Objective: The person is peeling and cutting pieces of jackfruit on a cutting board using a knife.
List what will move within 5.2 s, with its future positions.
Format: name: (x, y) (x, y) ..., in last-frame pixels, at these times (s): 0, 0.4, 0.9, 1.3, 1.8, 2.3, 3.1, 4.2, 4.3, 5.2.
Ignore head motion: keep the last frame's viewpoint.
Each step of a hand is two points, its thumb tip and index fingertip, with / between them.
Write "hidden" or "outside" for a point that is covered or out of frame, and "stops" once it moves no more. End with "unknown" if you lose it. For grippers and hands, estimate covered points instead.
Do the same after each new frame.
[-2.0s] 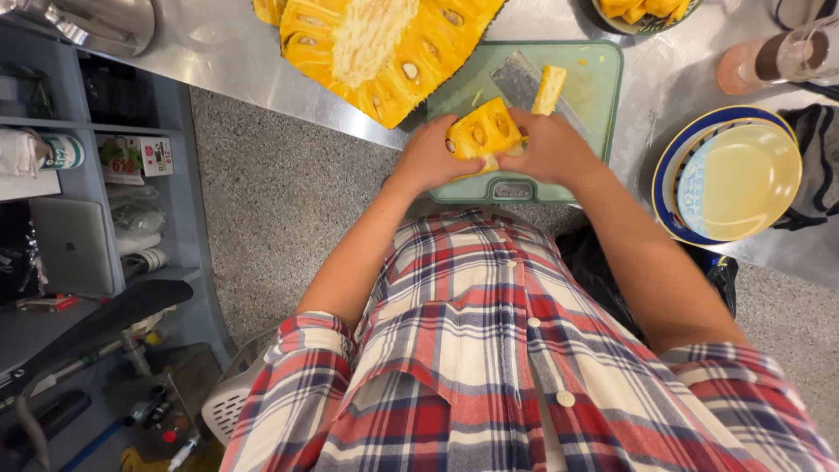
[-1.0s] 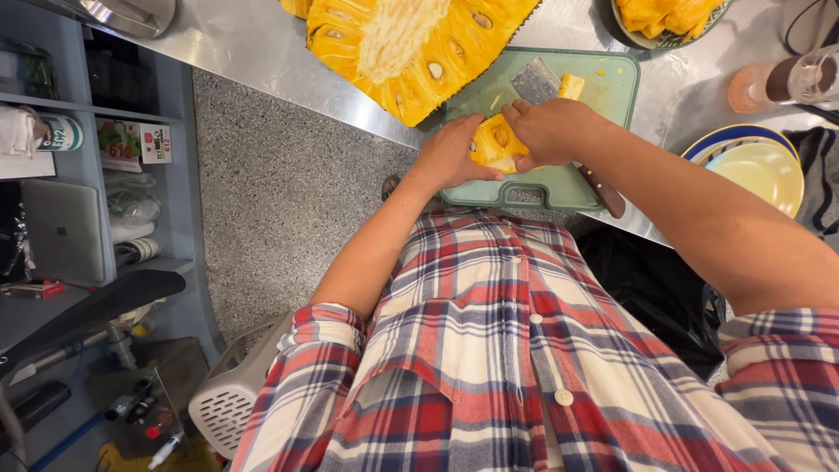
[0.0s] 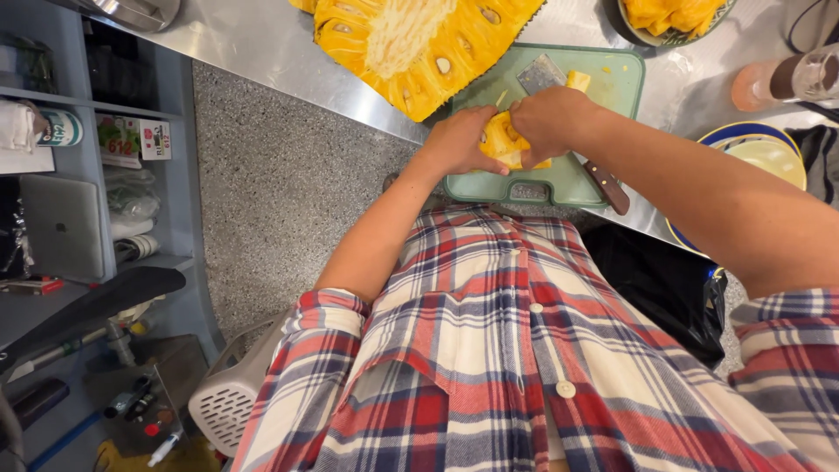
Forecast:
small jackfruit chunk: (509, 142) (509, 141) (512, 137) (513, 140) (515, 125) (516, 122) (505, 126) (502, 147) (507, 145) (520, 152)
left hand: (503, 176)/(498, 115) (506, 176)/(497, 114) (502, 176)/(493, 108) (505, 174)/(496, 107) (515, 143)/(502, 94) (515, 148)/(501, 94) (555, 130)/(506, 85) (499, 137)/(485, 106) (514, 139)/(491, 100) (505, 86)/(517, 93)
right hand: (530, 165)/(535, 130) (531, 163)/(537, 131) (524, 157)/(517, 102) (524, 163)/(522, 107) (537, 155)/(554, 138) (530, 140)/(556, 115) (534, 142)/(539, 124) (520, 154)/(530, 126) (519, 155)/(535, 128) (516, 183)/(562, 136)

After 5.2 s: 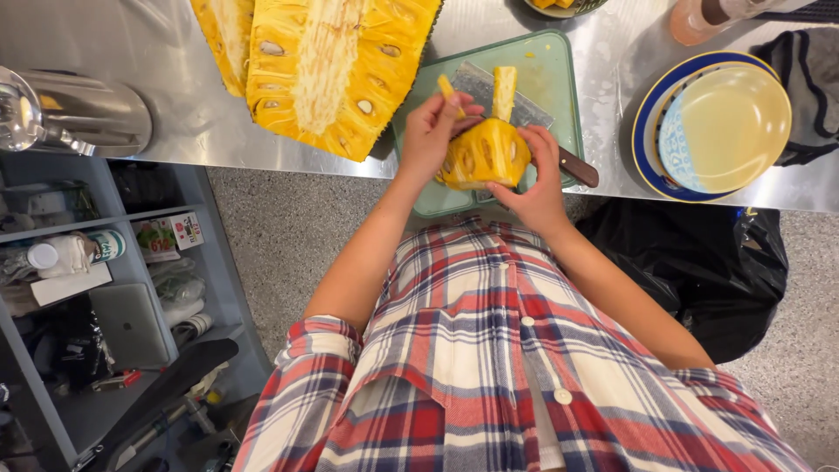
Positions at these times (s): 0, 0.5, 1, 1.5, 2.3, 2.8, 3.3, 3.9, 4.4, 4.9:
small jackfruit chunk: (485, 155) (485, 160) (488, 147) (508, 130) (472, 111) (465, 147) (475, 153) (473, 161) (433, 163) (410, 148)
small yellow jackfruit pod: hidden hidden hidden hidden hidden (494, 114) (507, 109) (534, 107) (536, 118) (514, 133)
left hand: (455, 97)/(470, 100) (465, 111)/(437, 73) (470, 156)/(464, 129) (493, 141)/(484, 105) (484, 131)/(442, 79) (483, 156)/(457, 88) (483, 163)/(474, 96) (482, 181)/(479, 110) (448, 172)/(421, 120) (516, 147)/(510, 125)
right hand: (490, 184)/(521, 130) (493, 190)/(521, 134) (512, 169)/(520, 125) (539, 155)/(536, 102) (550, 126)/(523, 98) (496, 133)/(479, 113) (512, 136)/(514, 121) (542, 103)/(539, 96) (549, 111)/(545, 108) (527, 131)/(519, 126)

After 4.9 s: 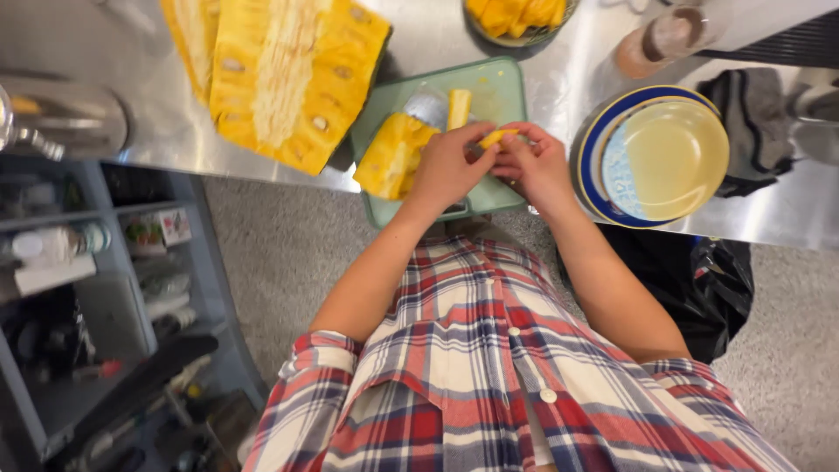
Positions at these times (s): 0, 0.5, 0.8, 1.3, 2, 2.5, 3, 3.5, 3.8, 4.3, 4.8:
small jackfruit chunk: (393, 156) (393, 156) (393, 156) (393, 156) (393, 156) (416, 143) (404, 147) (386, 173) (377, 178) (375, 179) (369, 173)
small yellow jackfruit pod: (496, 136) (497, 127) (494, 104) outside hidden hidden hidden hidden hidden hidden hidden
long yellow jackfruit pod: hidden hidden hidden hidden hidden hidden hidden hidden hidden (423, 206) (440, 201)
small jackfruit seed piece: hidden hidden hidden (529, 119) (526, 89) (495, 132) stops
left hand: (497, 149)/(491, 128) (486, 126)/(489, 122) (482, 116)/(486, 83) outside (440, 81)/(430, 76) (425, 175)/(398, 140) (415, 183)/(389, 149) (398, 210)/(381, 168) (393, 216)/(373, 174) (391, 216)/(368, 172) (400, 217)/(378, 166)
right hand: (508, 136)/(501, 131) (528, 141)/(518, 130) (531, 130)/(517, 130) (537, 109)/(519, 108) (529, 95)/(520, 82) (455, 141)/(450, 122) (437, 171)/(438, 143) (414, 216)/(406, 194) (414, 215)/(403, 198) (430, 207)/(429, 197) (434, 206)/(448, 196)

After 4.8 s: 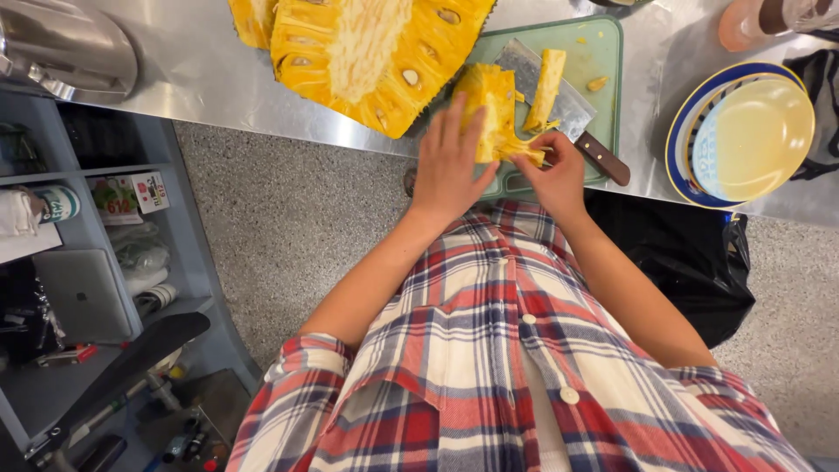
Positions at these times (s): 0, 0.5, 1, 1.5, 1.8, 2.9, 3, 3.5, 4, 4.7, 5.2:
small jackfruit chunk: (482, 111) (486, 102) (492, 95) (485, 93) (483, 94) (444, 73) stops
long yellow jackfruit pod: (523, 152) (527, 142) (527, 140) (532, 129) (600, 100) (527, 55) (525, 50) (517, 49) (518, 40) (574, 29) (555, 58)
left hand: (495, 165)/(481, 106) (499, 153)/(510, 124) (499, 150)/(507, 125) (497, 146)/(500, 119) (494, 144)/(497, 112) (521, 61)/(526, 39) (517, 55)/(522, 38) (504, 54)/(507, 48) (502, 44)/(505, 45) (486, 52)/(490, 18) (494, 69)/(481, 24)
right hand: (516, 157)/(533, 147) (521, 144)/(522, 135) (517, 149)/(526, 134) (534, 138)/(546, 137) (593, 107)/(603, 93) (545, 60)/(539, 48) (541, 49)/(534, 43) (528, 39)/(522, 42) (531, 37)/(525, 40) (585, 32)/(580, 28) (566, 75)/(569, 60)

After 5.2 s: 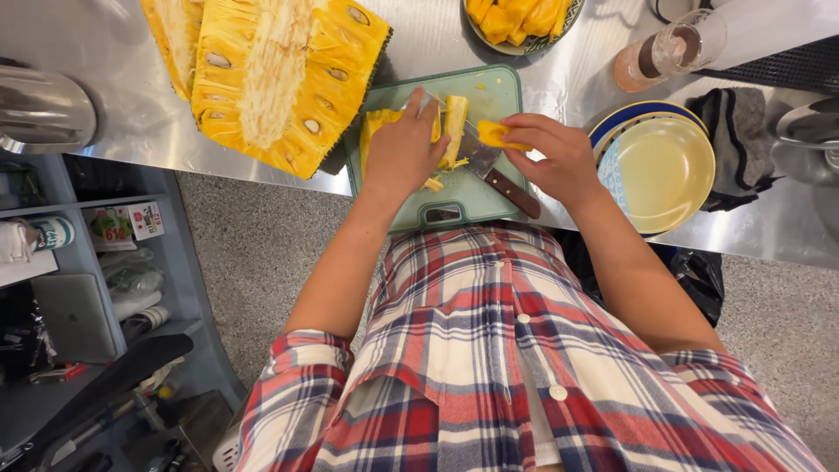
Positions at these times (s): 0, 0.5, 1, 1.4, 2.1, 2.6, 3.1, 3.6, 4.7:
small jackfruit chunk: (387, 142) (387, 142) (387, 142) (387, 142) (387, 142) (387, 142) (387, 142) (387, 142) (339, 140)
long yellow jackfruit pod: (496, 134) (476, 135) (478, 137) (472, 129) (433, 98) (499, 31) outside hidden hidden
left hand: (446, 139)/(432, 101) (469, 134)/(475, 134) (469, 133)/(467, 132) (469, 124)/(464, 130) (418, 96)/(424, 93) (492, 23)/(495, 15) outside (425, 113)/(422, 105) (428, 166)/(391, 142)
right hand: (507, 147)/(507, 135) (490, 145)/(485, 131) (485, 157)/(496, 143) (486, 155)/(487, 144) (518, 114)/(519, 107) (516, 99)/(507, 82) (545, 103)/(537, 91) (510, 118)/(503, 100) (430, 154)/(421, 144)

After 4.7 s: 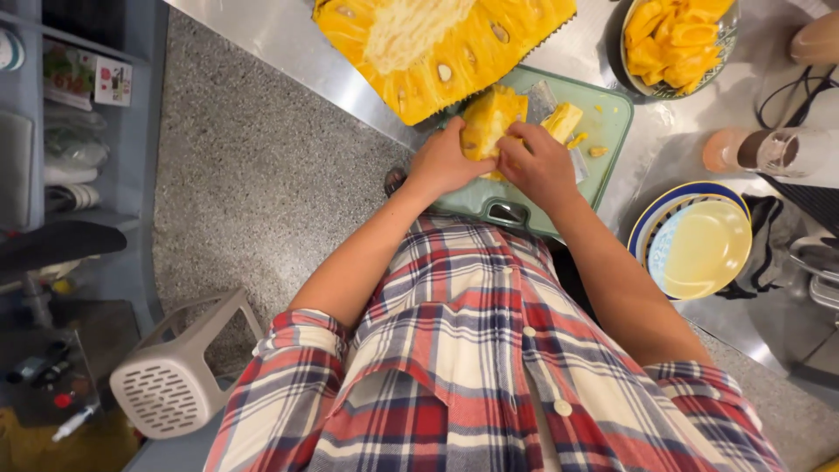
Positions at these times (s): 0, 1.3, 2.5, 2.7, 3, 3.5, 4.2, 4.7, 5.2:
small jackfruit chunk: (490, 128) (483, 129) (480, 131) (478, 123) (412, 117) stops
ragged yellow jackfruit pod: hidden hidden (595, 154) (598, 126) (531, 150) (505, 139) (466, 113) (492, 137) (472, 116)
left hand: (494, 165)/(462, 123) (488, 164)/(456, 123) (478, 164)/(446, 113) (485, 166)/(459, 117) (524, 157)/(534, 133) (497, 143)/(505, 113) (459, 119)/(444, 66) (487, 134)/(476, 66) (465, 108)/(447, 55)
right hand: (504, 154)/(503, 143) (504, 140)/(506, 118) (603, 151)/(601, 152) (599, 133)/(602, 128) (539, 171)/(542, 164) (520, 163)/(529, 138) (512, 161)/(510, 153) (499, 165)/(501, 154) (497, 175)/(498, 169)

